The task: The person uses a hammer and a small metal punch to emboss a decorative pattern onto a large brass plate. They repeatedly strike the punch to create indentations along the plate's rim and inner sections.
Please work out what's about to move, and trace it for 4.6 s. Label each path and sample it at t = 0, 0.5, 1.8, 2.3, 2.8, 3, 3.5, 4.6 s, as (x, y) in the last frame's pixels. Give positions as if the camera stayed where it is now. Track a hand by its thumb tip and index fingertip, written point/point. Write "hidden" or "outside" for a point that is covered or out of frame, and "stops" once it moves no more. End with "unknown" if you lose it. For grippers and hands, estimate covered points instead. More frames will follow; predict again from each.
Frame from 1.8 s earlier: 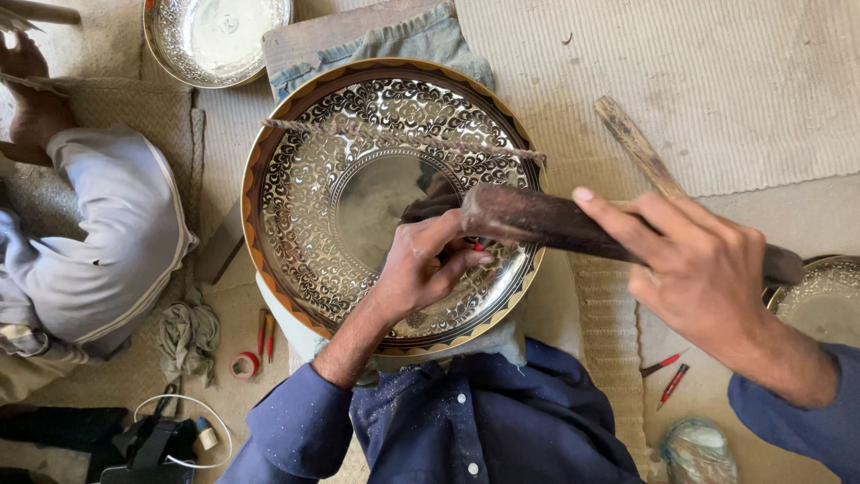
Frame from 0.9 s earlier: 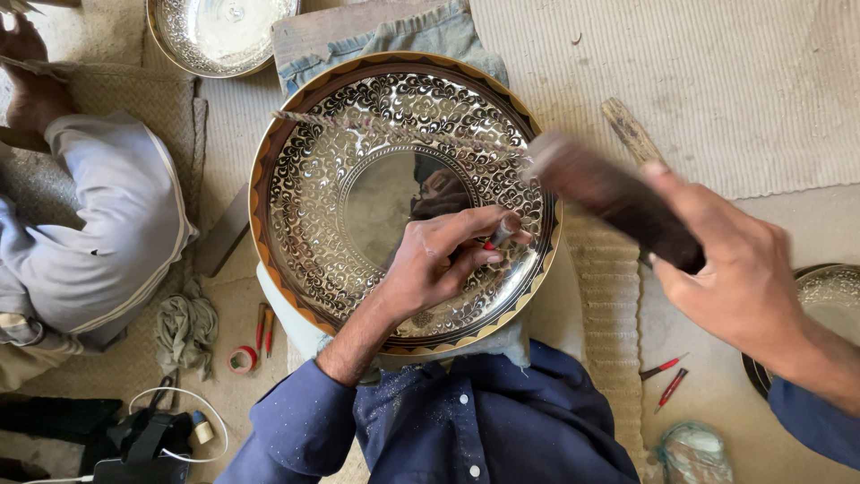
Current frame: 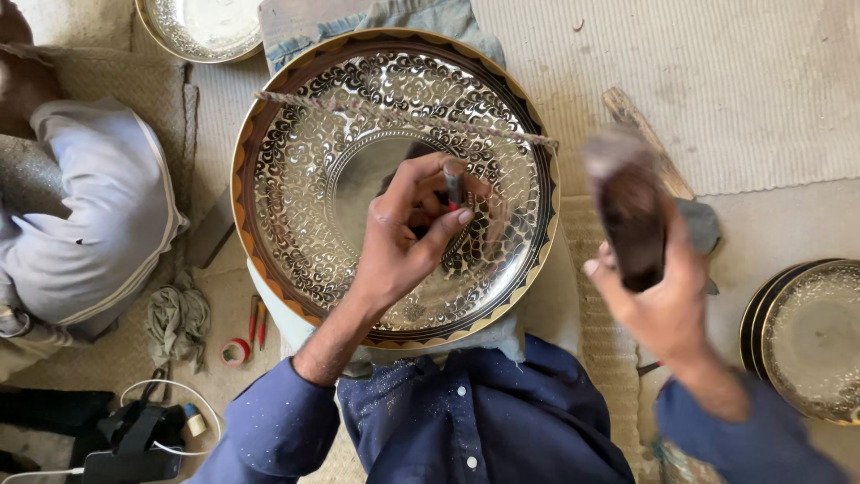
dark wooden mallet stick: (629, 215) (621, 242) (578, 193) (626, 150) (613, 206) (615, 205) (600, 175) (797, 241)
small metal punch with red tape: (454, 191) (479, 220) (489, 226) (490, 225) (488, 226) (488, 225) (458, 185) (512, 234)
left hand: (464, 216)/(456, 164) (485, 238)/(493, 192) (491, 245)/(498, 202) (490, 246)/(496, 199) (491, 244)/(502, 205) (487, 241)/(500, 200) (472, 205)/(461, 157) (502, 243)/(524, 205)
right hand: (593, 263)/(642, 190) (574, 311)/(599, 286) (636, 243)/(611, 161) (633, 240)/(621, 153) (655, 234)/(621, 154) (661, 232)/(623, 155) (611, 246)/(641, 165) (689, 251)/(716, 238)

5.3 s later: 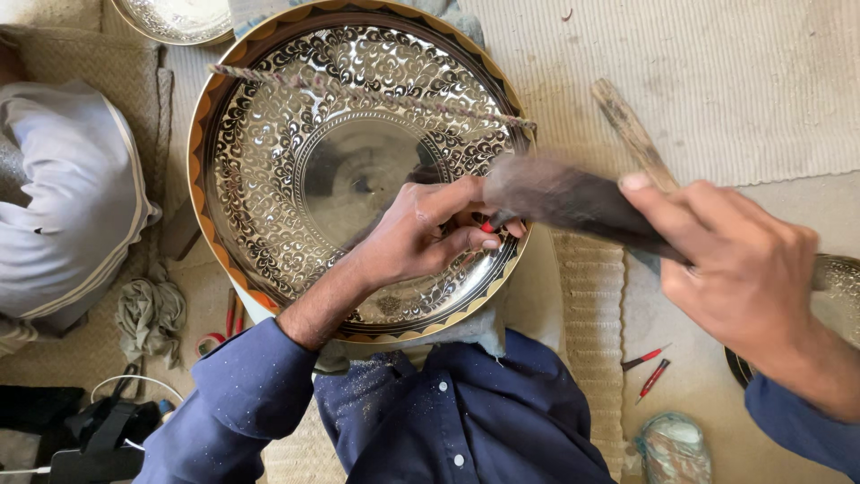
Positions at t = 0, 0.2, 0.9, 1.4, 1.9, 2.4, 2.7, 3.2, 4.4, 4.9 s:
dark wooden mallet stick: (625, 215) (624, 201) (634, 204) (666, 174) (629, 181) (645, 182) (622, 180) (681, 140) (638, 196) (618, 195)
small metal punch with red tape: (493, 223) (498, 222) (497, 222) (499, 220) (494, 203) (500, 207) (500, 213) (506, 207) (498, 211) (493, 205)
left hand: (488, 234)/(507, 202) (490, 234)/(512, 192) (489, 234)/(511, 196) (489, 232)/(518, 199) (494, 221)/(510, 171) (498, 229)/(512, 181) (496, 228)/(513, 186) (496, 224)/(516, 177) stops
right hand: (683, 247)/(633, 178) (686, 242)/(659, 171) (694, 245)/(656, 161) (681, 229)/(707, 134) (695, 222)/(689, 165) (667, 236)/(693, 157) (663, 234)/(674, 151) (660, 237)/(706, 116) (701, 231)/(646, 166) (661, 242)/(659, 166)

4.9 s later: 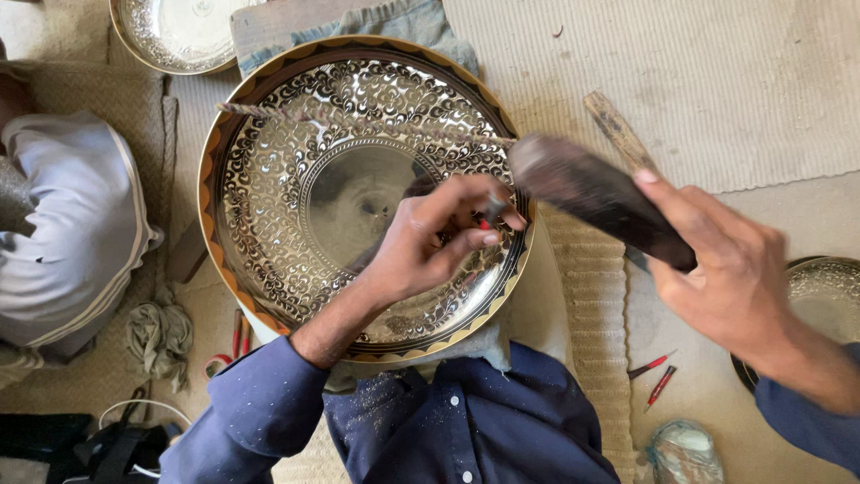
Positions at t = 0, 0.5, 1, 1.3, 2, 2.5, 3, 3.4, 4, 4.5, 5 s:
dark wooden mallet stick: (611, 202) (641, 271) (772, 389) (684, 283) (674, 277) (708, 282) (695, 276) (745, 271) (609, 277) (780, 255) (594, 212)
small metal punch with red tape: (489, 216) (520, 238) (532, 252) (534, 253) (535, 252) (538, 255) (536, 241) (536, 252) (477, 212) (484, 221) (484, 226)
left hand: (494, 232)/(508, 190) (509, 258)/(544, 214) (511, 269)/(563, 239) (514, 265)/(565, 240) (514, 265)/(565, 241) (517, 269)/(566, 242) (521, 263)/(567, 229) (514, 262)/(568, 237) (487, 235)/(488, 185) (484, 237)/(502, 196) (487, 246)/(499, 203)
right hand: (656, 246)/(649, 173) (571, 312)/(626, 282) (685, 353)/(859, 377) (666, 321)/(726, 284) (693, 322)/(717, 262) (706, 317)/(757, 260) (713, 317)/(744, 279) (696, 303)/(736, 256) (547, 307)/(570, 293) (666, 252)/(742, 213) (657, 247)/(633, 176)

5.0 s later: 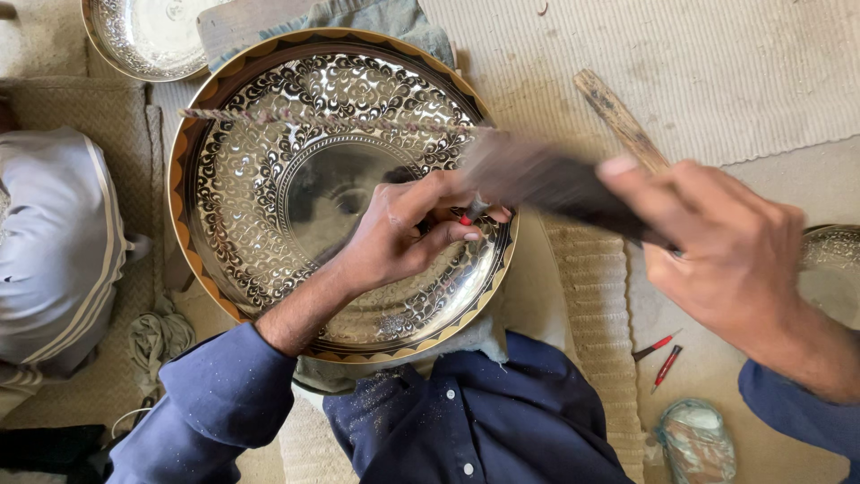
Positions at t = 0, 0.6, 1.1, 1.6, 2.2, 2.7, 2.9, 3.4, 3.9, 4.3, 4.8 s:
dark wooden mallet stick: (585, 192) (620, 157) (577, 177) (635, 116) (636, 209) (744, 323) (756, 352) (739, 274) (605, 255) (615, 259) (668, 254)
small metal punch with red tape: (472, 214) (477, 211) (479, 210) (480, 209) (467, 200) (501, 260) (500, 265) (501, 254) (494, 255) (495, 255) (502, 257)
left hand: (476, 234)/(485, 188) (478, 234)/(487, 184) (480, 231)/(493, 185) (480, 234)/(493, 183) (474, 229)/(484, 169) (485, 276)/(526, 246) (483, 279)/(525, 254) (488, 274)/(521, 238) stops
right hand: (653, 224)/(622, 151) (647, 224)/(621, 138) (631, 201)/(619, 121) (646, 191)/(624, 112) (591, 260)/(627, 211) (633, 326)/(735, 307) (641, 328)/(737, 312) (635, 315)/(710, 273) (647, 287)/(689, 235) (656, 292)/(690, 228) (653, 303)/(674, 235)

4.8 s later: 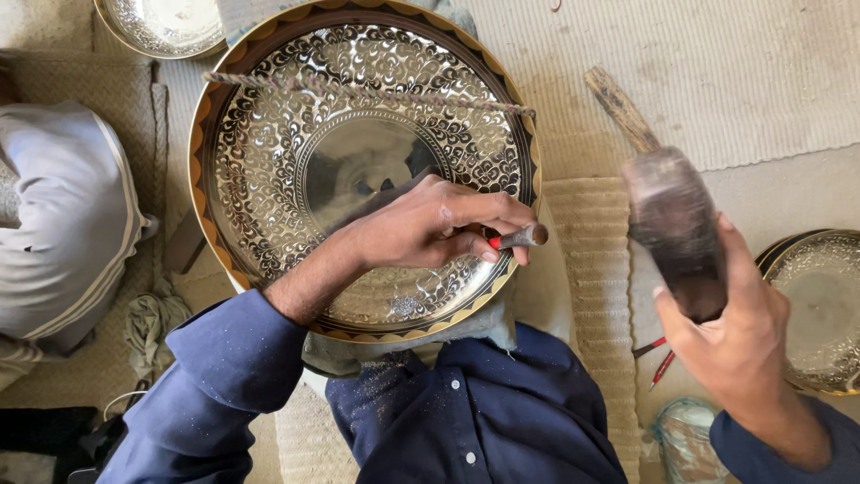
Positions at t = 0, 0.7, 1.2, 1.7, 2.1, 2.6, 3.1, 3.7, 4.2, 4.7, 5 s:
dark wooden mallet stick: (679, 242) (657, 264) (603, 233) (624, 212) (615, 193) (635, 183) (642, 188) (671, 178) (635, 248) (676, 181) (790, 168)
small metal punch with red tape: (515, 239) (504, 230) (505, 239) (500, 227) (499, 225) (503, 229) (506, 228) (507, 229) (460, 200) (491, 225) (491, 225)
left hand: (498, 253)/(534, 222) (499, 251)/(525, 211) (497, 256)/(523, 224) (493, 244)/(516, 207) (488, 237)/(514, 202) (496, 241)/(515, 207) (497, 245)/(519, 210) (494, 244)/(518, 209) (474, 224)/(465, 179) (493, 250)/(496, 198) (492, 242)/(500, 196)
right hand: (662, 291)/(687, 221) (566, 281)/(608, 260) (638, 280)/(641, 226) (648, 249)/(677, 199) (658, 238)/(682, 145) (664, 238)/(661, 153) (657, 244)/(676, 152) (653, 248)/(664, 168) (551, 270)/(599, 230) (630, 255)/(693, 185) (682, 234)/(758, 144)

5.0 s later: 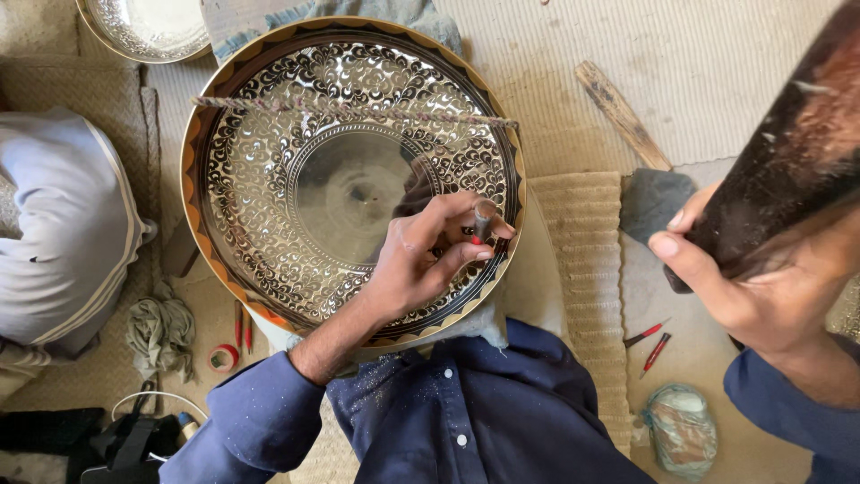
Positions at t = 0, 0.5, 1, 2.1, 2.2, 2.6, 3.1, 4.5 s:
dark wooden mallet stick: (779, 168) (630, 134) (605, 193) (602, 123) (614, 182) (615, 182) (562, 168) (662, 246)
small metal punch with red tape: (481, 227) (484, 229) (473, 221) (473, 217) (474, 220) (473, 220) (464, 222) (363, 270)
left hand: (483, 243)/(489, 197) (485, 251)/(491, 203) (483, 239)/(469, 195) (480, 238)/(472, 192) (481, 239)/(471, 195) (481, 239)/(471, 194) (481, 238)/(473, 193) (373, 281)/(375, 240)
right hand: (672, 233)/(747, 143) (633, 239)/(615, 147) (645, 227)/(587, 150) (643, 217)/(596, 120) (654, 218)/(592, 140) (660, 211)/(597, 140) (625, 230)/(586, 143) (564, 279)/(635, 231)

